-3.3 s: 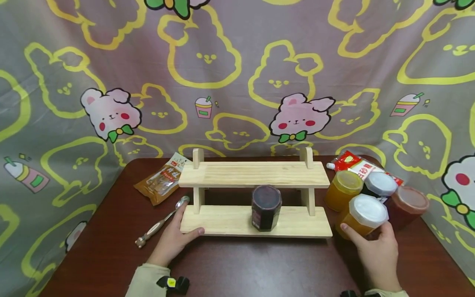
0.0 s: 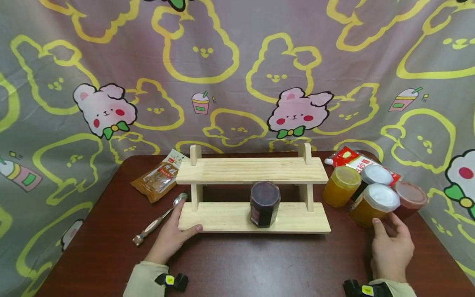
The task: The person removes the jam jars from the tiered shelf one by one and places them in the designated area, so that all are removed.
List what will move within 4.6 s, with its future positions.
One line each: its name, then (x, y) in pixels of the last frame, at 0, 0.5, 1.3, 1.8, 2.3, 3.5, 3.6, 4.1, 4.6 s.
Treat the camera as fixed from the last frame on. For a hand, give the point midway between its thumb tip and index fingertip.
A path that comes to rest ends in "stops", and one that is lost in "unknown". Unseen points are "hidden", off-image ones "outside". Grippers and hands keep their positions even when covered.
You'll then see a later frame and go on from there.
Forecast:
dark purple jam jar: (264, 205) (264, 205) (264, 205) (264, 205) (265, 205) (293, 211) (296, 211) (314, 214) (329, 212)
right hand: (384, 215) (390, 216) (328, 203) (277, 204) (260, 206) (284, 215) (288, 215) (306, 216) (320, 215)

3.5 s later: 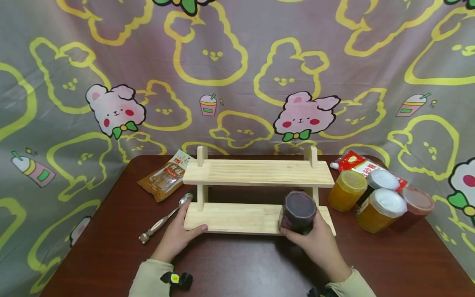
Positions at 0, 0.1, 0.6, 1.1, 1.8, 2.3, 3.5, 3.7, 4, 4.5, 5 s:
dark purple jam jar: (298, 214) (301, 214) (319, 217) (334, 216) (361, 217) (358, 220) (356, 221) (356, 221) (356, 221) (355, 219) (353, 215)
right hand: (289, 217) (293, 218) (311, 219) (325, 218) (352, 215) (350, 219) (353, 227) (354, 229) (356, 230) (358, 229) (359, 228)

